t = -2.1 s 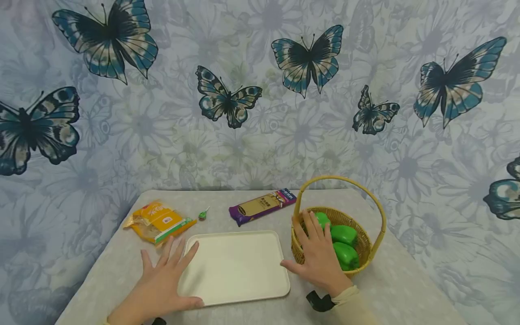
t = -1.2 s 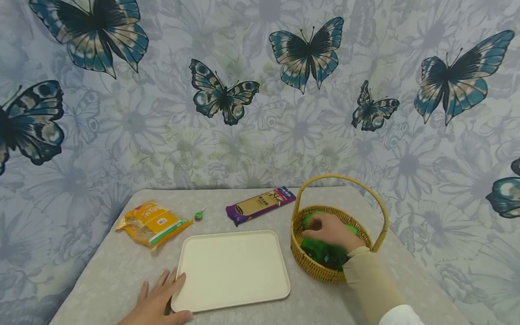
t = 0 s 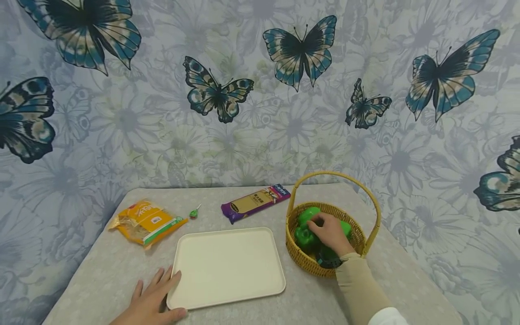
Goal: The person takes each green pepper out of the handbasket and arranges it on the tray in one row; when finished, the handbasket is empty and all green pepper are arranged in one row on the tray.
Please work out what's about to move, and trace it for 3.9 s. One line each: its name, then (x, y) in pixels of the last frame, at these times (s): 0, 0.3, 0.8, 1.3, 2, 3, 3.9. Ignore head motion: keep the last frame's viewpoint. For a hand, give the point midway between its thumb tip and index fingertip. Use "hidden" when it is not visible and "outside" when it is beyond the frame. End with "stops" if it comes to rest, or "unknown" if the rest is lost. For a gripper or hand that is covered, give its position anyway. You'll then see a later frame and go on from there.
green bell pepper: (306, 237) (303, 237) (303, 235) (303, 234) (306, 234) (305, 229) (308, 225)

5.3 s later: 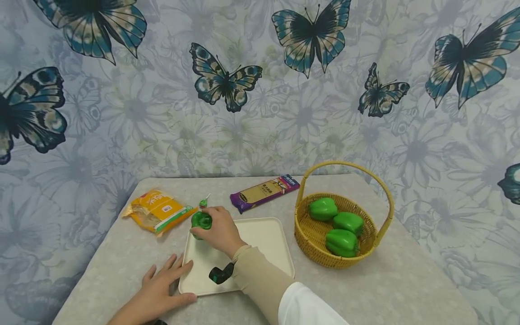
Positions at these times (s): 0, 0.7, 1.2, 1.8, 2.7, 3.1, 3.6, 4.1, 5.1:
green bell pepper: (323, 209) (323, 209) (323, 209) (323, 209) (315, 213) (316, 212) (314, 214) (311, 214) (314, 205)
right hand: (190, 219) (186, 222) (204, 212) (308, 197) (316, 205) (310, 202) (306, 202) (302, 205) (306, 197)

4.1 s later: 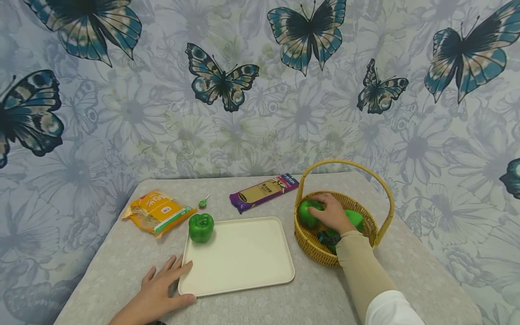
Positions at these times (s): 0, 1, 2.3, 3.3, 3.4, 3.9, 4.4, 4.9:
green bell pepper: (310, 213) (313, 204) (229, 225) stops
green bell pepper: (353, 219) (353, 219) (353, 219) (353, 219) (353, 219) (353, 219) (353, 219) (341, 220)
right hand: (301, 204) (304, 196) (219, 221) (217, 216) (219, 216) (267, 200) (316, 196) (327, 210)

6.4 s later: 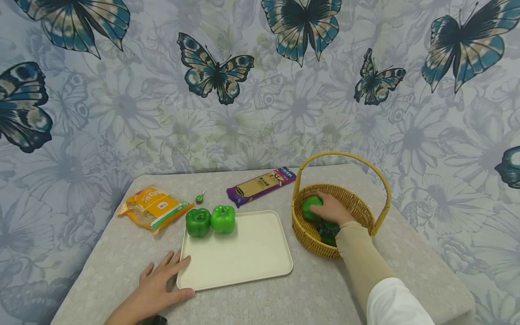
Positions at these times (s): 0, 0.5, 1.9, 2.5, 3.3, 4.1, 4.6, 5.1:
green bell pepper: (314, 209) (311, 204) (311, 204) (310, 205) (315, 197) (258, 212) (246, 217) (246, 217)
right hand: (307, 198) (306, 195) (301, 196) (300, 197) (305, 189) (247, 207) (235, 213) (235, 211)

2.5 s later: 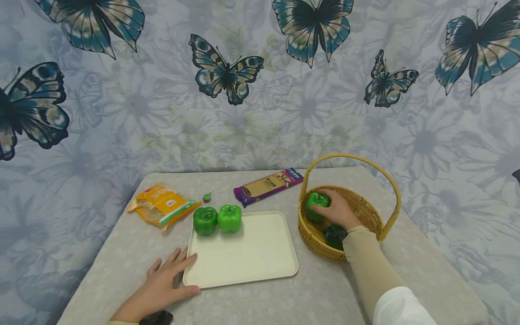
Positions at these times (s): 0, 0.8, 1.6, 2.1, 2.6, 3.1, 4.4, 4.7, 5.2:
green bell pepper: (318, 207) (322, 198) (265, 212) (253, 217) stops
green bell pepper: (336, 237) (336, 237) (336, 237) (336, 237) (336, 237) (336, 237) (336, 237) (330, 218) (323, 217)
right hand: (308, 198) (312, 191) (254, 207) (242, 212) (242, 211) (260, 207) (311, 215) (317, 199) (313, 201)

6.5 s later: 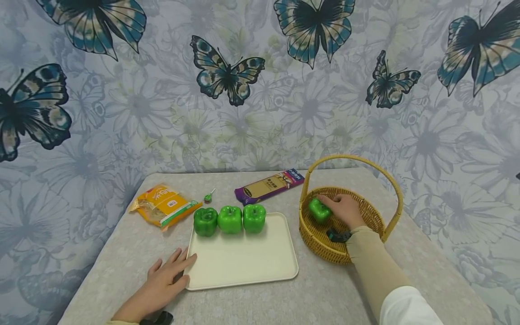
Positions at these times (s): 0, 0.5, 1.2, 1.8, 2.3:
green bell pepper: (320, 209) (323, 208) (322, 206) (318, 197) (277, 214)
right hand: (320, 204) (320, 193) (311, 198) (309, 187) (269, 208)

